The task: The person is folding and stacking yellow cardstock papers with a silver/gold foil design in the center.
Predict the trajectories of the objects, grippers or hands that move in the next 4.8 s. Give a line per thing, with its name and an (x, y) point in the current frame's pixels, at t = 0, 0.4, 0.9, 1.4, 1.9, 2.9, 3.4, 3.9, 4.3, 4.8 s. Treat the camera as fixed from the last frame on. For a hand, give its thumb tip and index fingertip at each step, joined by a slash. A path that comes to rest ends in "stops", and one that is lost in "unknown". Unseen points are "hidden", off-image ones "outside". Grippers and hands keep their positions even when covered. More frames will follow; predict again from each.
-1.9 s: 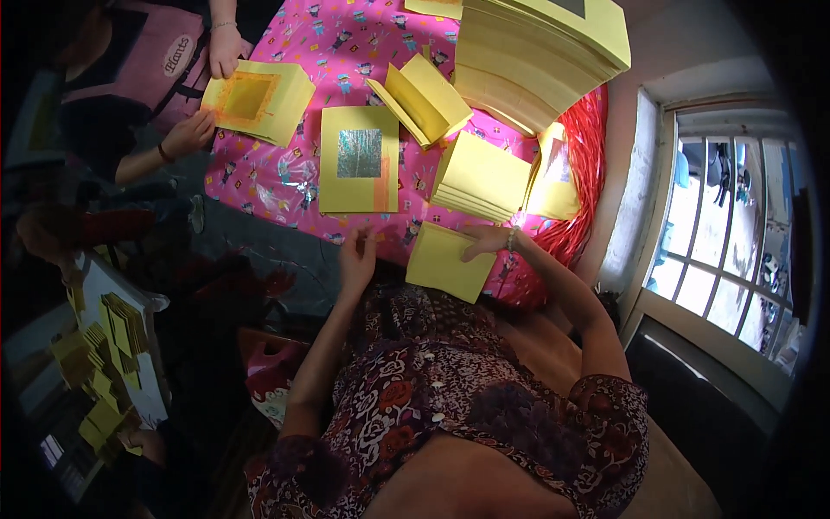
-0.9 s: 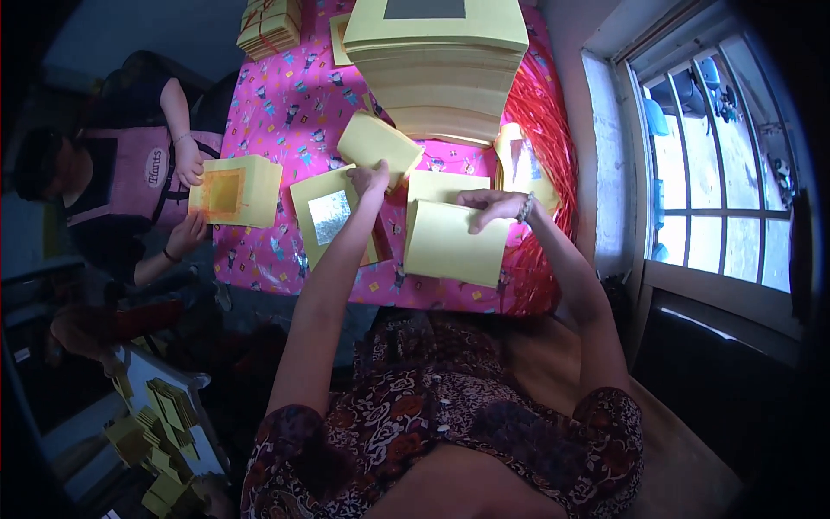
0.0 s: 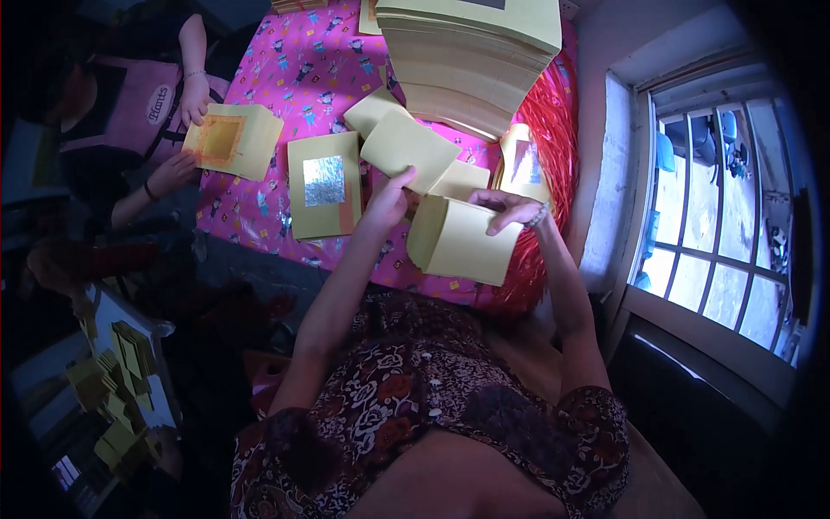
thick stack of folded yellow papers: (464, 240) (489, 174) (431, 174) (429, 185) (433, 185) (438, 198) (446, 197) (436, 197) stops
thin bundle of folded yellow papers: (410, 151) (404, 170) hidden hidden hidden hidden hidden hidden hidden hidden
left hand: (414, 167)/(416, 161) (433, 190)/(425, 184) (441, 214)/(433, 205) (445, 225)/(437, 216) (435, 221)/(420, 223) (424, 192)/(434, 193) (424, 189)/(421, 184) (424, 185)/(433, 186) (428, 181)/(437, 182) (437, 183)/(440, 185)
right hand: (490, 237)/(468, 215) (528, 176)/(500, 154) (444, 156)/(440, 143) (441, 170)/(439, 156) (443, 175)/(432, 162) (453, 201)/(442, 199) (461, 199)/(453, 188) (447, 199)/(448, 182) (446, 194)/(444, 176) (450, 194)/(448, 184)

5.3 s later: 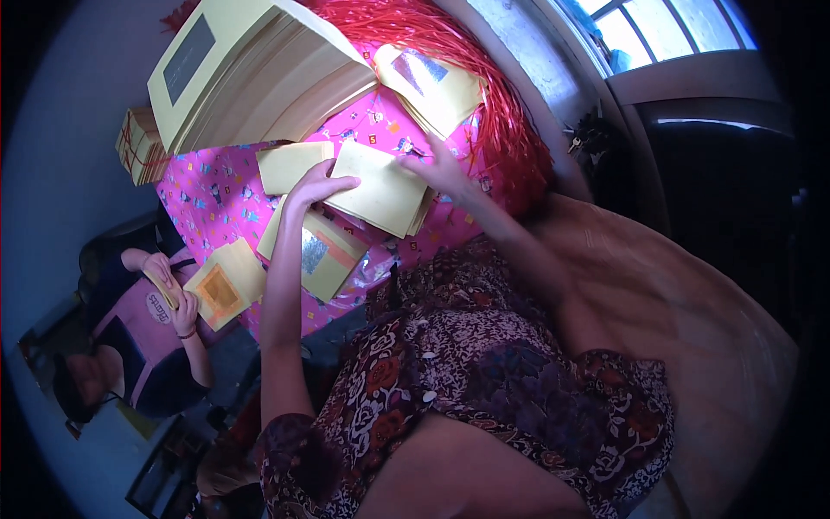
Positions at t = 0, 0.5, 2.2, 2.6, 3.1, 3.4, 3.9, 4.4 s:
thick stack of folded yellow papers: (379, 188) (395, 189) (395, 185) (391, 187) (387, 185) stops
left hand: (354, 182)/(346, 169) (376, 182)/(377, 165) (371, 180)/(364, 166) (363, 179)/(325, 162) (390, 194)/(402, 184) (385, 189)/(399, 180) (373, 189)/(389, 181) (343, 198)/(364, 186)
right hand: (394, 173)/(407, 148) (452, 175)/(416, 177) (457, 157)/(432, 165) (401, 186)/(407, 169) (400, 186)/(406, 176) (396, 183)/(401, 173) (382, 173)/(385, 164) (374, 163)/(382, 142)

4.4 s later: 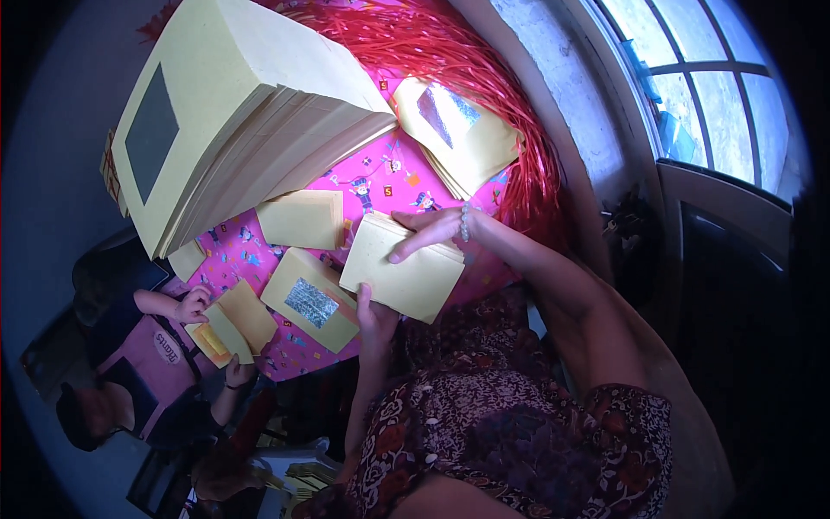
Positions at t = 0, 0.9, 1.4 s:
left hand: (358, 282)/(377, 261) (350, 277)/(372, 255) (351, 281)/(333, 270)
right hand: (395, 262)/(397, 215) (378, 268)/(384, 218) (442, 184)/(448, 169)

